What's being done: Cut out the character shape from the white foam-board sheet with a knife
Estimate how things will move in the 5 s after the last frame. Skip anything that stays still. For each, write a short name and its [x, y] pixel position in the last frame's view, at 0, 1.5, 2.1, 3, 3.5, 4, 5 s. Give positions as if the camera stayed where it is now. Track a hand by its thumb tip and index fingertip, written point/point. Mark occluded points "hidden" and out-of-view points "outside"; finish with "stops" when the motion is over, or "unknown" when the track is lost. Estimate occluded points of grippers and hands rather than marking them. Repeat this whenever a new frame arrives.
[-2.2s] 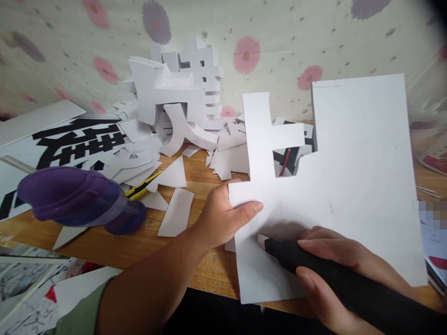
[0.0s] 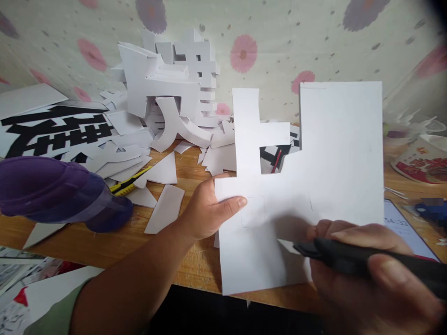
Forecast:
white foam-board sheet: [304, 191] [308, 192] [293, 198] [306, 194] [307, 195] [301, 190] [307, 195]
black utility knife: [374, 265] [356, 287] [409, 309] [390, 304] [369, 305] [422, 277] [345, 281]
left hand: [249, 199]/[244, 194] [251, 202]/[247, 195] [247, 201]/[241, 186] [251, 204]/[253, 192] [252, 203]/[252, 199] [246, 198]/[245, 192] [252, 205]/[251, 201]
right hand: [369, 257]/[337, 241] [288, 248]/[296, 241] [300, 254]/[309, 244] [303, 274]/[307, 249] [304, 282]/[310, 252] [366, 275]/[363, 233] [295, 239]/[307, 224]

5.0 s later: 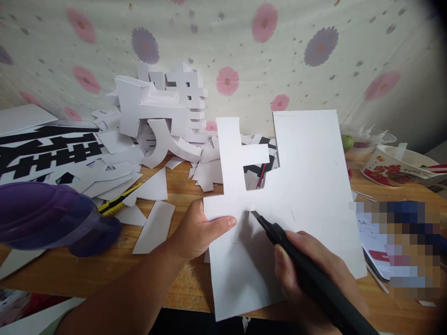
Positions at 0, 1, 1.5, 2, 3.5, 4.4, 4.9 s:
black utility knife: [314, 281] [306, 281] [302, 284] [300, 289] [330, 285] [303, 286] [302, 290]
right hand: [275, 247]/[282, 232] [273, 245]/[274, 234] [271, 246]/[278, 236] [267, 253]/[279, 244] [293, 253]/[298, 236] [268, 247]/[275, 237] [264, 244]/[271, 237]

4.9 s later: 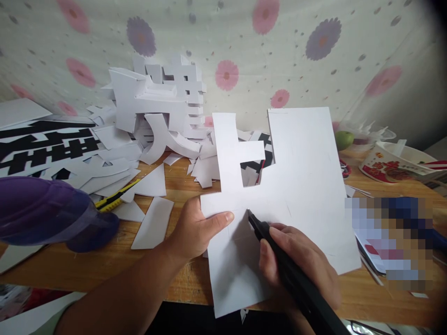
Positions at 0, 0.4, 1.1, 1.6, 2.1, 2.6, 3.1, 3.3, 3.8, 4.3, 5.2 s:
white foam-board sheet: [278, 201] [277, 201] [267, 197] [264, 196] [270, 202] [279, 199] stops
black utility knife: [299, 283] [296, 288] [305, 303] [307, 303] [305, 288] [286, 279] [277, 279] [276, 278] [271, 277] [270, 289] [279, 303]
left hand: [235, 211]/[237, 202] [233, 209]/[233, 203] [232, 206]/[231, 198] [233, 199]/[227, 188] [224, 194]/[227, 189] [226, 196]/[237, 193] [228, 197]/[233, 211] [227, 197]/[230, 213] [228, 201]/[232, 215] [230, 201]/[236, 208] [232, 202]/[240, 205]
right hand: [262, 239]/[269, 232] [265, 250]/[268, 244] [274, 260]/[276, 254] [278, 279]/[284, 270] [266, 266]/[276, 241] [259, 256]/[264, 237] [253, 253]/[257, 235] [250, 252]/[253, 234] [248, 249]/[254, 233] [252, 252]/[251, 243] unknown

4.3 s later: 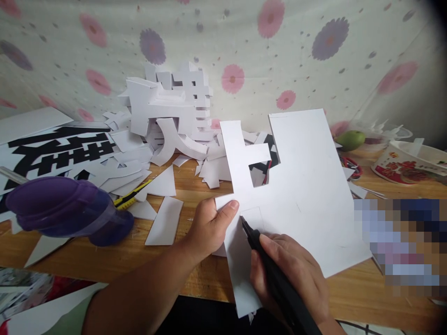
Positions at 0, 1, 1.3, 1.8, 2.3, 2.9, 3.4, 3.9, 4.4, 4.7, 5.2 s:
white foam-board sheet: [288, 201] [290, 199] [282, 195] [283, 192] [283, 195] [286, 195] [285, 193] [285, 192] [286, 192] [285, 191] [284, 186]
black utility knife: [279, 284] [289, 298] [292, 302] [342, 277] [335, 260] [334, 258] [340, 263] [345, 265] [354, 267] [361, 269] [371, 267]
left hand: [238, 200]/[244, 207] [241, 201]/[248, 204] [234, 197]/[239, 198] [243, 203]/[244, 195] [243, 204]/[244, 199] [249, 216]/[248, 200] [248, 218]/[250, 202] [249, 221]/[250, 207] [249, 221]/[249, 209] stops

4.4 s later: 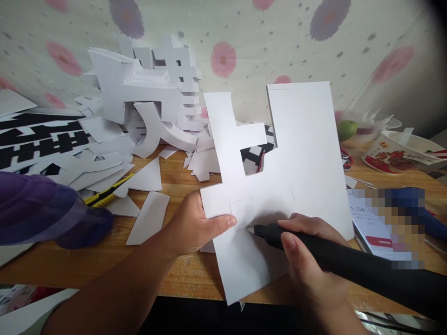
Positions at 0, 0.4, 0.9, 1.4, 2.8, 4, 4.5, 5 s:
white foam-board sheet: [278, 184] [277, 184] [277, 178] [304, 201] [299, 199] [302, 198] [297, 186] [295, 186]
black utility knife: [349, 265] [356, 267] [369, 266] [373, 271] [338, 260] [363, 261] [358, 262] [355, 261]
left hand: [238, 217]/[239, 203] [237, 217]/[238, 206] [236, 216]/[236, 206] [238, 216]/[243, 200] [237, 221]/[240, 218] [232, 222]/[226, 228] [232, 215]/[236, 212] [234, 218]/[243, 211]
right hand: [277, 231]/[280, 229] [282, 232]/[281, 228] [315, 233]/[308, 230] [288, 247]/[289, 219] [261, 236]/[271, 223] [295, 230]/[299, 222] [313, 252]/[301, 227] unknown

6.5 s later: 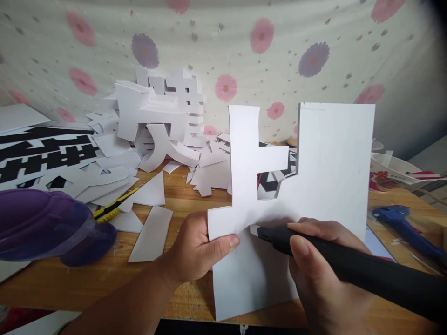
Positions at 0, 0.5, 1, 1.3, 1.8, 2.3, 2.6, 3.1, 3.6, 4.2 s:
black utility knife: [353, 268] [356, 266] [330, 284] [313, 296] [317, 297] [310, 295] [297, 293] [289, 295] [289, 294] [292, 288]
left hand: [238, 236]/[230, 244] [237, 233]/[232, 241] [236, 226]/[236, 226] [228, 214]/[222, 233] [228, 213]/[219, 234] [228, 212]/[220, 234] [228, 213]/[220, 233] [229, 214]/[228, 234] [230, 214]/[231, 230] [230, 213]/[234, 226]
right hand: [284, 235]/[289, 231] [294, 238]/[297, 231] unknown

